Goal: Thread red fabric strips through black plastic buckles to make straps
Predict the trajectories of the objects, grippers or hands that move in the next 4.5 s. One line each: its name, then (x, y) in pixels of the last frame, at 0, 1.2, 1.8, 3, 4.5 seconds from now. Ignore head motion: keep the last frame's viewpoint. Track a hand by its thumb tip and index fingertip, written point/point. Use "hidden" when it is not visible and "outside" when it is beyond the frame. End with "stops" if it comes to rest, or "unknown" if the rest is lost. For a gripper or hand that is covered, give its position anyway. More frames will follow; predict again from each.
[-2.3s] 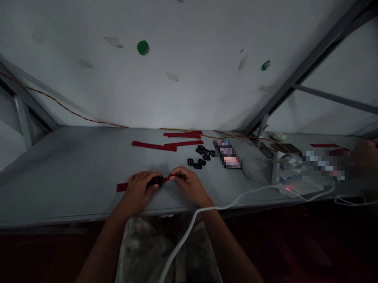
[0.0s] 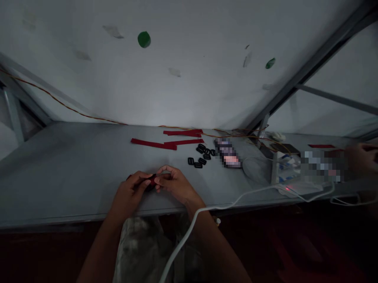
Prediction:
red strap with black buckles: (151, 182) (153, 187) (154, 177) (145, 179) (147, 190)
right hand: (156, 179)/(158, 175) (155, 176)/(157, 181) (161, 171)/(161, 176) (152, 179)/(151, 179) (155, 181)/(154, 185)

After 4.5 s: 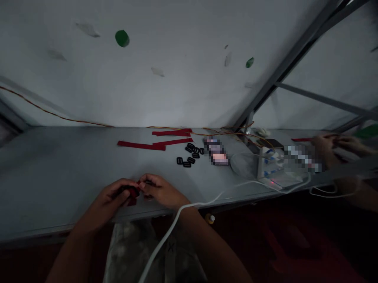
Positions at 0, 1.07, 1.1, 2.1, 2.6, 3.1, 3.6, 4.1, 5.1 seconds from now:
red strap with black buckles: (132, 193) (133, 184) (133, 184) (133, 187) (129, 187) (131, 188) (122, 187) (86, 175) (87, 174)
red fabric strip: (141, 145) (141, 145) (141, 145) (141, 145) (141, 145) (141, 145) (141, 145) (141, 145) (134, 156)
left hand: (129, 189)/(134, 187) (120, 191)/(133, 182) (118, 191)/(132, 182) (130, 188)/(133, 188) (127, 186)/(130, 183) (127, 185)/(127, 186) (141, 199)/(149, 185) (102, 187)/(107, 175) (159, 163)/(161, 159)
right hand: (138, 184)/(139, 188) (133, 191)/(132, 178) (134, 191)/(131, 179) (133, 195)/(132, 182) (128, 195)/(129, 186) (134, 194)/(133, 185) (181, 179)/(179, 171) (189, 171)/(188, 161) (187, 148)/(186, 148)

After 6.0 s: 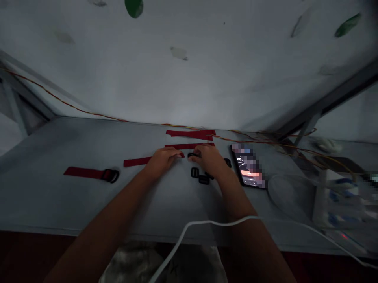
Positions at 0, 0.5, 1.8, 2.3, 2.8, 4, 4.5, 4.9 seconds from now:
red fabric strip: (150, 160) (149, 162) (158, 162) (157, 166) (157, 165) (169, 172) (165, 173) (162, 172)
black plastic buckle: (194, 155) (187, 146) (179, 162) (194, 161) (187, 159) (195, 166) (196, 170) (180, 163)
black plastic buckle: (195, 172) (195, 172) (195, 172) (178, 187) (160, 203) (146, 181) (144, 178) (148, 178)
left hand: (181, 154)/(184, 156) (174, 147)/(177, 148) (181, 156)/(182, 155) (195, 175)/(195, 174) (162, 206)/(167, 199) (147, 178)/(147, 172) (146, 179)/(144, 170) (153, 180)/(149, 173)
right hand: (190, 158)/(193, 154) (187, 145)/(185, 144) (181, 160)/(181, 157) (198, 160)/(187, 164) (158, 170)/(153, 164) (153, 182)/(151, 184) (148, 184)/(144, 179) (152, 182)/(152, 179)

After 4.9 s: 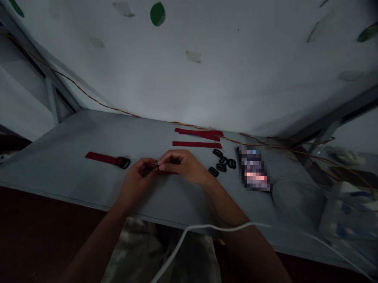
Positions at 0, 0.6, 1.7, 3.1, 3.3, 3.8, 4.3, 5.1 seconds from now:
red fabric strip: (168, 164) (164, 155) (150, 176) (156, 166) (156, 166) (166, 158) (162, 163) (162, 167)
black plastic buckle: (187, 156) (169, 147) hidden hidden hidden hidden hidden hidden
left hand: (160, 168)/(157, 163) (158, 168)/(161, 163) (127, 179)/(129, 174) (152, 161)/(155, 158) (152, 162)/(155, 160) (160, 169)/(160, 157) (150, 165)/(154, 161) (157, 171)/(160, 162)
right hand: (160, 169)/(160, 166) (162, 168)/(160, 169) (164, 180)/(159, 165) (158, 164)/(159, 165) (158, 163)/(158, 167) (166, 154)/(166, 155) (160, 159)/(160, 161) (163, 162)/(165, 166)

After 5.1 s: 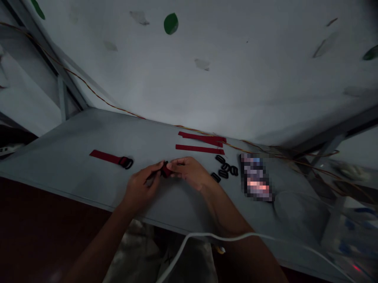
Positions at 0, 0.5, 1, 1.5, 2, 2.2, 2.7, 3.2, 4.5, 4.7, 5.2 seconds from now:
red fabric strip: (165, 170) (164, 173) (169, 181) (162, 176) (165, 177) (168, 169) (165, 165) (166, 165) (157, 165) stops
black plastic buckle: (164, 170) (162, 174) (161, 178) (160, 182) (165, 181) (167, 180) (159, 168) (160, 165) (155, 163) stops
left hand: (160, 173)/(164, 164) (161, 173)/(164, 166) (166, 182)/(173, 173) (155, 171)/(165, 168) (159, 171)/(167, 172) (164, 176)/(168, 175) (161, 171)/(160, 162) (160, 169)/(161, 164) (154, 167)/(155, 162) stops
right hand: (167, 165)/(168, 169) (165, 169)/(169, 174) (168, 180)/(175, 185) (165, 166)/(168, 170) (167, 169)/(167, 172) (171, 161)/(171, 166) (167, 160)/(166, 160) (167, 158)/(166, 160) (158, 168)/(157, 162) (158, 166)/(155, 161) (160, 166)/(157, 167)

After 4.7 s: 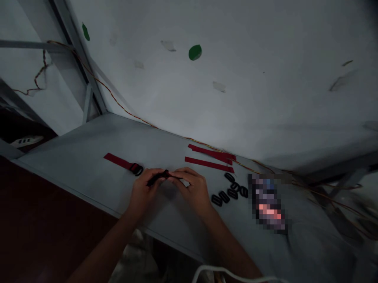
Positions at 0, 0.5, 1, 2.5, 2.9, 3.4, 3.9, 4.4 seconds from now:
red fabric strip: (167, 175) (166, 176) (168, 179) (171, 180) (165, 178) (165, 183) (164, 188) (164, 189)
black plastic buckle: (165, 174) (166, 175) hidden hidden hidden hidden (181, 190) (181, 192)
left hand: (163, 177)/(164, 171) (162, 177)/(167, 171) (164, 180)/(170, 175) (169, 184)/(171, 176) (168, 184)/(170, 171) (165, 186)/(173, 183) (150, 190)/(165, 190) (149, 194)/(163, 190)
right hand: (170, 177)/(167, 172) (171, 177)/(167, 178) (174, 179)/(172, 180) (178, 173)/(177, 175) (174, 173)/(172, 170) (173, 178)/(169, 173) (170, 196)/(167, 182) (171, 196)/(169, 182)

